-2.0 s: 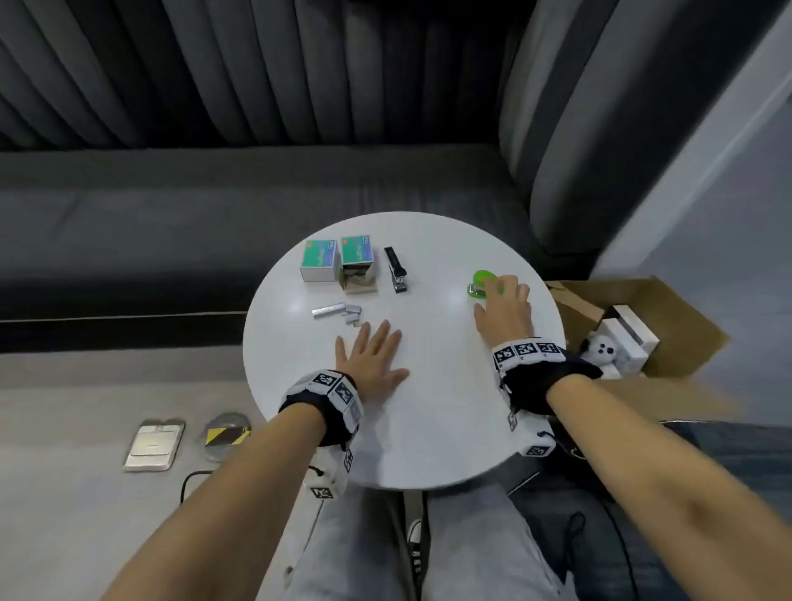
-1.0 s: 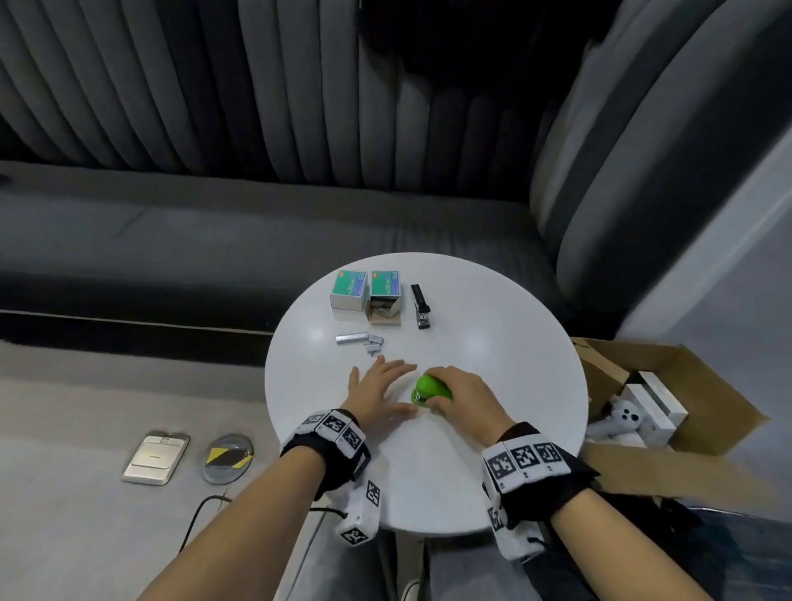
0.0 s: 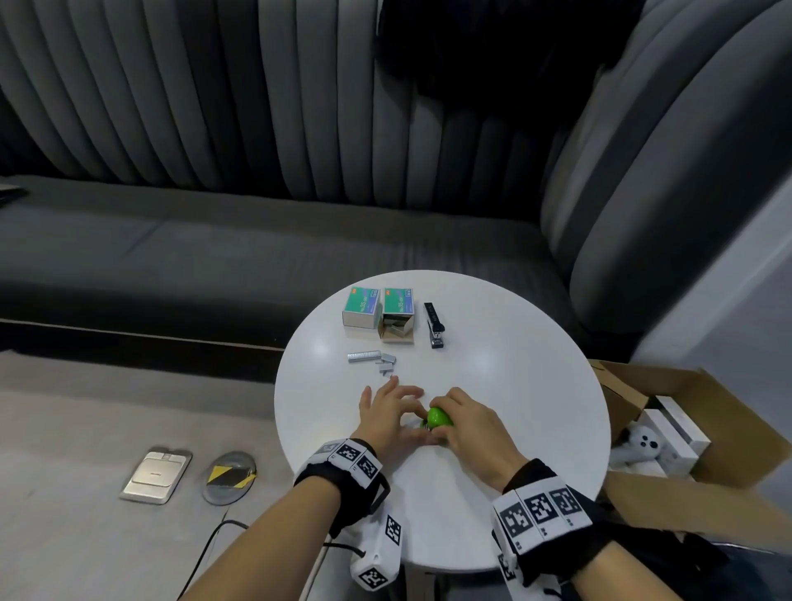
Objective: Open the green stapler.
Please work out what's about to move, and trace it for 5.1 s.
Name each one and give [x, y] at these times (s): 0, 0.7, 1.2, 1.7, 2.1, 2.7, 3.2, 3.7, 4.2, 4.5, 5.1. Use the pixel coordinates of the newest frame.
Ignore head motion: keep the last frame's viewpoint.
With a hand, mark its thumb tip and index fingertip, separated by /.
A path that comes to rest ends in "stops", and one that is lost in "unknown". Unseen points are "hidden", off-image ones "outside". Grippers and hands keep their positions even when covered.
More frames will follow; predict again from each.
green stapler: [437, 418] [461, 425] [465, 429] [444, 415] [436, 415] [432, 415] [432, 413] [436, 417] [435, 415] [446, 420] [445, 417]
left hand: [441, 434]/[426, 420] [436, 434]/[430, 419] [435, 434]/[431, 419] [436, 434]/[427, 415] [434, 433]/[425, 415] [433, 432]/[422, 414] [438, 431]/[428, 408] [433, 424]/[423, 411] [424, 415]/[421, 405] [430, 408]/[433, 388] [451, 425]/[449, 399]
right hand: [427, 421]/[426, 403] [481, 422]/[485, 408] [486, 442]/[484, 419] [439, 420]/[440, 396] [435, 415]/[440, 402] [435, 419]/[433, 400] [428, 424]/[435, 406] [428, 426]/[428, 408] [425, 419]/[427, 402] [438, 411]/[450, 398] [461, 416]/[454, 416]

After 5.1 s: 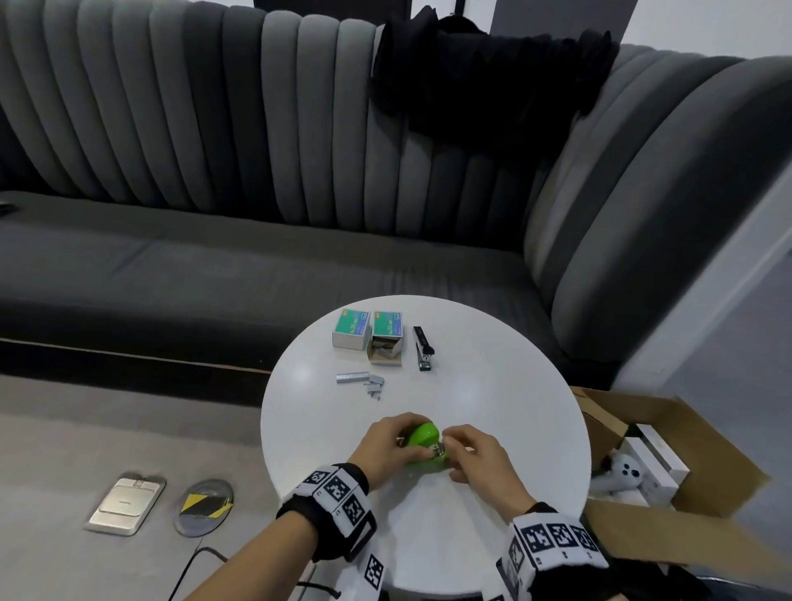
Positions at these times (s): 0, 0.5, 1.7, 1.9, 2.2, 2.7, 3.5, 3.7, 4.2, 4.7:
green stapler: [428, 441] [435, 422] [423, 453] [427, 451] [428, 453] [423, 474] [430, 445] [434, 437] [439, 428] [441, 424]
left hand: [434, 449]/[432, 423] [438, 434]/[440, 396] [434, 401]/[425, 432] [427, 398]/[420, 432] [426, 399]/[421, 435] [426, 420]/[418, 453] [414, 401]/[414, 442] [414, 396]/[417, 438] [413, 394]/[419, 428] [409, 387]/[414, 416]
right hand: [444, 440]/[437, 440] [444, 423]/[436, 413] [429, 418]/[419, 442] [427, 415]/[424, 442] [425, 416]/[422, 443] [422, 439]/[411, 459] [416, 417]/[417, 442] [416, 413]/[419, 438] [424, 408]/[420, 403] [427, 405]/[428, 397]

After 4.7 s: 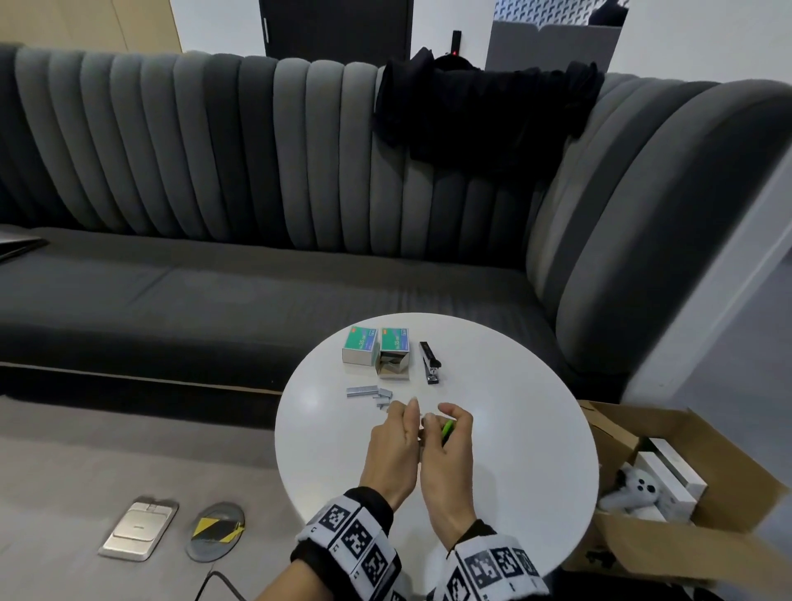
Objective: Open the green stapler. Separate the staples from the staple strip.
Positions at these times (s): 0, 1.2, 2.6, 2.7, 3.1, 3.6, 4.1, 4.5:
green stapler: [445, 430] [420, 474] [429, 469] stops
left hand: [413, 394]/[420, 423] [414, 471]/[407, 447] [403, 468]/[402, 461] [394, 469]/[394, 462] [389, 478]/[389, 464] [388, 487]/[397, 461] [389, 476]/[397, 457] [370, 464]/[362, 421]
right hand: [432, 412]/[432, 404] [423, 477]/[417, 451] [442, 459]/[438, 441] [456, 463]/[449, 453] [449, 482]/[441, 455] [457, 478]/[442, 450] [449, 479]/[444, 450] [434, 449]/[434, 421]

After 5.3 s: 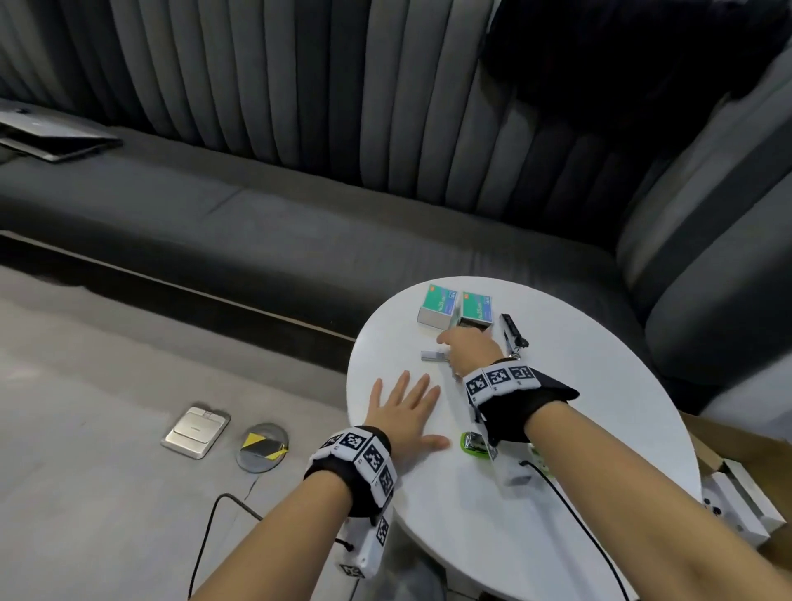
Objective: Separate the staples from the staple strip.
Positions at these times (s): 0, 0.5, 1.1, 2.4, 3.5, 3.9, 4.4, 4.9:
long silver staple strip: [434, 356] [438, 359] [451, 380] [472, 384] [470, 376] [475, 382] [498, 378] [485, 379]
short silver staple piece: hidden hidden hidden hidden hidden hidden [422, 362] [449, 378]
left hand: [449, 437]/[437, 383] [448, 431]/[434, 377] [444, 372]/[438, 374] [463, 371]/[461, 375] [459, 362]/[460, 365] [467, 372]/[465, 370] [418, 353]/[425, 361] [443, 372]/[453, 380]
right hand: [459, 351]/[442, 341] [448, 360]/[447, 355] [460, 388]/[460, 381] [473, 380]/[482, 385] [465, 371]/[458, 375] [466, 368]/[463, 375] [490, 368]/[490, 383] [495, 376]/[487, 367]

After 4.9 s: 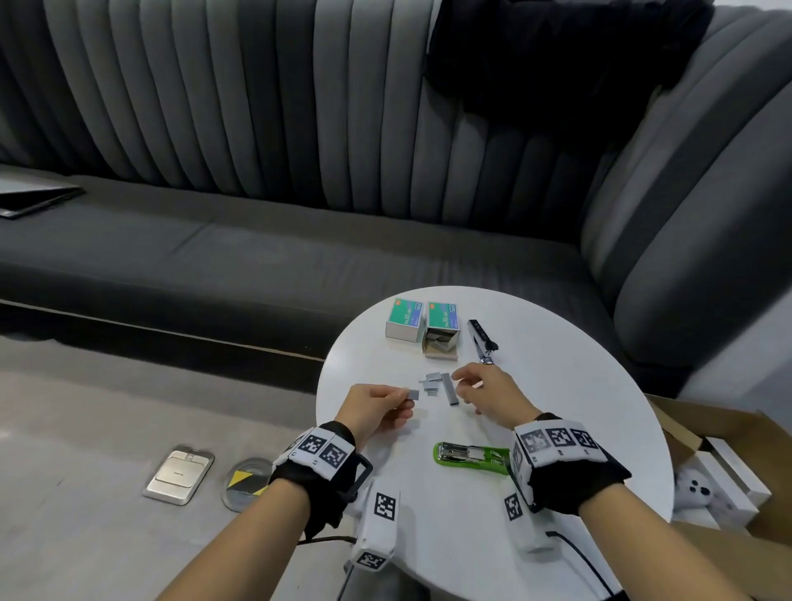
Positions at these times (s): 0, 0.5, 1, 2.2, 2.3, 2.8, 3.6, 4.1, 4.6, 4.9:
long silver staple strip: [449, 389] [449, 389] [449, 389] [453, 372] [450, 378] [460, 401] [451, 409] [454, 430] stops
short silver staple piece: [412, 394] [455, 427] [470, 440] [456, 417] stops
left hand: [405, 388]/[415, 396] [449, 422]/[456, 431] [449, 458]/[448, 430] [445, 458]/[440, 434] [439, 435]/[435, 422] [443, 383]/[450, 377] [439, 393]/[450, 390] [450, 405]/[463, 415] [446, 400]/[462, 414] [458, 421]/[468, 412]
right hand: [459, 385]/[452, 377] [452, 428]/[451, 419] [474, 443]/[466, 430] [458, 375]/[458, 392] [457, 380]/[451, 393] [472, 404]/[457, 415] [452, 426]/[438, 399] [450, 466]/[453, 439] [451, 451]/[459, 426] [453, 448]/[458, 428]

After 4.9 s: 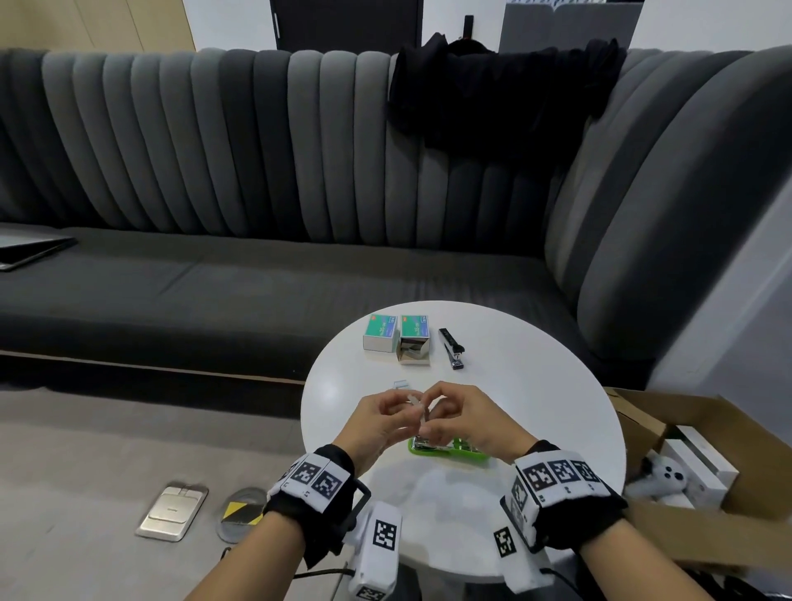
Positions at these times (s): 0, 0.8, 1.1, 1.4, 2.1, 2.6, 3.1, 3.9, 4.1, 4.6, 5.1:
long silver staple strip: [422, 413] [435, 411] [445, 415] [438, 413] [426, 425] [428, 428] [431, 429] [430, 427] [429, 427] [431, 420] [434, 406]
left hand: [422, 408]/[430, 399] [404, 424]/[406, 414] [398, 419]/[401, 409] [399, 421]/[403, 403] [428, 413]/[436, 427] [431, 411]/[438, 428] [427, 420]/[440, 427] [426, 418]/[443, 435] [433, 419]/[438, 445] [431, 416]/[439, 424] [428, 409]/[434, 401]
right hand: [417, 431]/[420, 413] [434, 420]/[449, 408] [443, 419]/[458, 407] [443, 415]/[446, 410] [428, 420]/[430, 419] [430, 417]/[434, 418] [434, 423]/[436, 426] [433, 420]/[436, 424] [432, 422]/[436, 422] [433, 416]/[434, 416] [438, 404]/[427, 413]

